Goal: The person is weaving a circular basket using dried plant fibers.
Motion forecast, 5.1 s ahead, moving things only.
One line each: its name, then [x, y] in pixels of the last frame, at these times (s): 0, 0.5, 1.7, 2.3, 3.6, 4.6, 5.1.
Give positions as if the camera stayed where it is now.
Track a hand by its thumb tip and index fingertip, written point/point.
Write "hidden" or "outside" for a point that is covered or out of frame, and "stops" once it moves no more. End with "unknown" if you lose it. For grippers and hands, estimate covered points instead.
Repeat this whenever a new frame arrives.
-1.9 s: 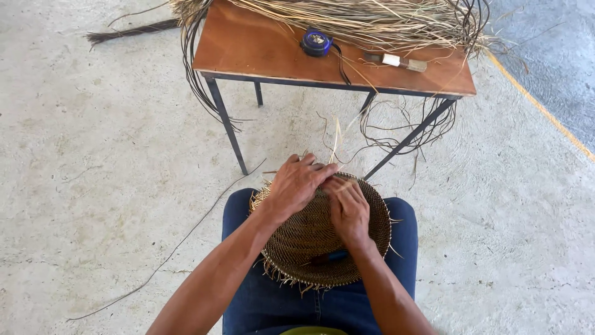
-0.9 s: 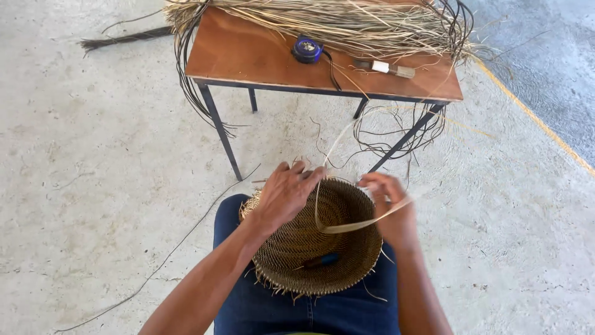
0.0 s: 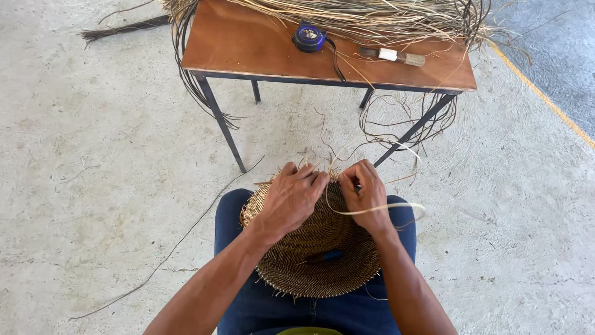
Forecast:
pale fiber weaving strand: [358, 212] [360, 204] [357, 211] [364, 210] [363, 214] [361, 239] [359, 242]
left hand: [319, 186]/[321, 178] [316, 182]/[322, 167] [250, 175]/[247, 175] [242, 156]/[242, 158] [285, 196]/[277, 194] [277, 211]/[269, 207] [280, 213]/[272, 208]
right hand: [341, 176]/[346, 178] [335, 180]/[338, 172] [331, 184]/[336, 180] [334, 184]/[339, 180] [317, 184]/[328, 176] [301, 191]/[321, 182] [296, 196]/[321, 184]

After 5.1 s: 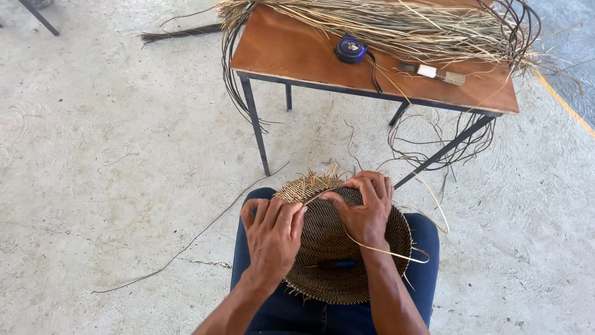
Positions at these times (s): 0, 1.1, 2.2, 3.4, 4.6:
pale fiber weaving strand: [381, 250] [385, 254] [381, 230] [375, 173] [376, 252]
left hand: [305, 211]/[299, 205] [327, 205]/[313, 190] [329, 183]/[328, 179] [331, 174]/[338, 171] [333, 188]/[336, 181]
right hand: [322, 198]/[347, 188] [342, 197]/[342, 183] [359, 197]/[364, 187] [351, 196]/[345, 192] [373, 168]/[377, 167]

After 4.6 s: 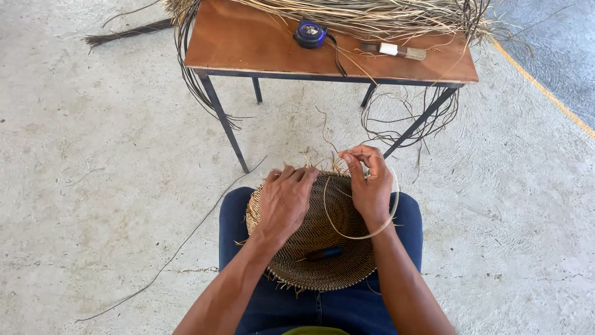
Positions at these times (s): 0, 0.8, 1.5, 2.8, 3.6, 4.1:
pale fiber weaving strand: [358, 237] [352, 233] [355, 219] [347, 188] [350, 178] [351, 163]
left hand: [310, 180]/[312, 172] [310, 182]/[312, 173] [312, 180]/[313, 173] [305, 176]/[307, 171] [314, 171]/[321, 163] [312, 173]/[328, 167]
right hand: [346, 155]/[351, 154] [340, 164]/[342, 161] [361, 168]/[361, 162] [420, 185]/[442, 173] [331, 176]/[332, 172] [333, 158]/[334, 158]

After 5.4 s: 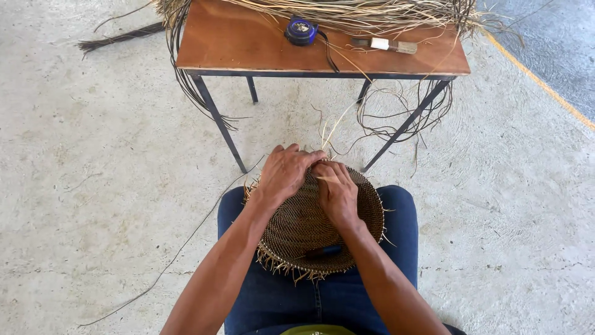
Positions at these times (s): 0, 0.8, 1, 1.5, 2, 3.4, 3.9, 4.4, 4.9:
pale fiber weaving strand: [330, 137] [347, 211] [345, 206] [349, 201] [347, 147] [312, 201] [343, 223] [341, 227] [337, 214]
left hand: [306, 164]/[324, 154] [300, 164]/[313, 156] [306, 169]/[314, 159] [307, 167]/[311, 161] [309, 163]/[313, 158] [302, 183]/[312, 172] stops
right hand: [317, 179]/[314, 173] [349, 183]/[353, 167] [350, 179]/[348, 168] [334, 202]/[333, 193] [324, 168]/[326, 161] [329, 160]/[324, 150] [334, 160]/[332, 155] [332, 163]/[332, 157] [324, 167]/[326, 157]

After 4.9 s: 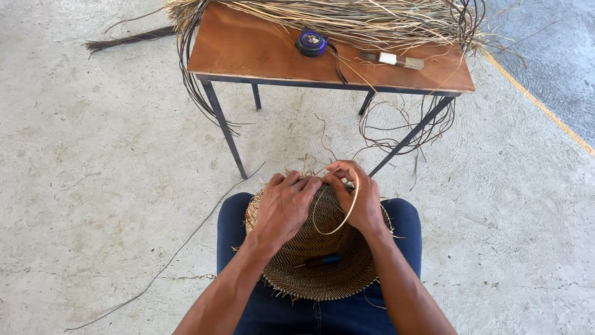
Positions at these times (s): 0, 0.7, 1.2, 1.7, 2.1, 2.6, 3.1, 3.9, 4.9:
pale fiber weaving strand: [340, 225] [355, 216] [343, 223] [346, 218] [349, 217] [360, 206] [356, 156] [344, 150] [342, 167]
left hand: [310, 193]/[316, 182] [313, 190]/[317, 180] [311, 187]/[315, 178] [313, 185]/[316, 178] [310, 185]/[317, 176] [307, 178]/[315, 167] [305, 179]/[314, 166] [307, 173]/[313, 167] [305, 181]/[315, 170]
right hand: [328, 178]/[330, 169] [330, 178]/[336, 154] [355, 195]/[362, 178] [409, 182]/[394, 186] [440, 226]/[424, 220] [326, 240]/[327, 217] [318, 188]/[320, 181] [322, 196]/[319, 196] [324, 198]/[316, 195]

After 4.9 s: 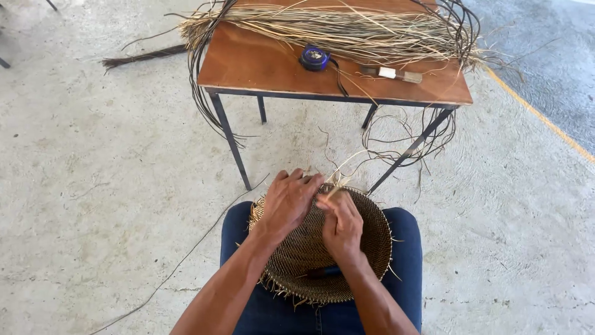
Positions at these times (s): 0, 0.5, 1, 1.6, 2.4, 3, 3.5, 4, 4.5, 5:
pale fiber weaving strand: [344, 174] [352, 210] [336, 161] [328, 173] [288, 215] [341, 247] [341, 247] [340, 230] [346, 230] [344, 227]
left hand: [309, 188]/[318, 177] [304, 184]/[314, 178] [301, 185]/[315, 169] [304, 188]/[316, 174] [303, 196]/[308, 191] [302, 204]/[312, 186] [305, 201]/[313, 185] [304, 203]/[312, 184] [307, 196]/[314, 184] [308, 188]/[311, 183]
right hand: [327, 204]/[320, 201] [357, 207]/[347, 201] [322, 188]/[325, 179] [311, 203]/[316, 192] [325, 179]/[322, 167] [337, 170]/[340, 167] [334, 172]/[336, 168] [323, 180]/[327, 176] [355, 187]/[353, 186] [450, 208]/[431, 193]

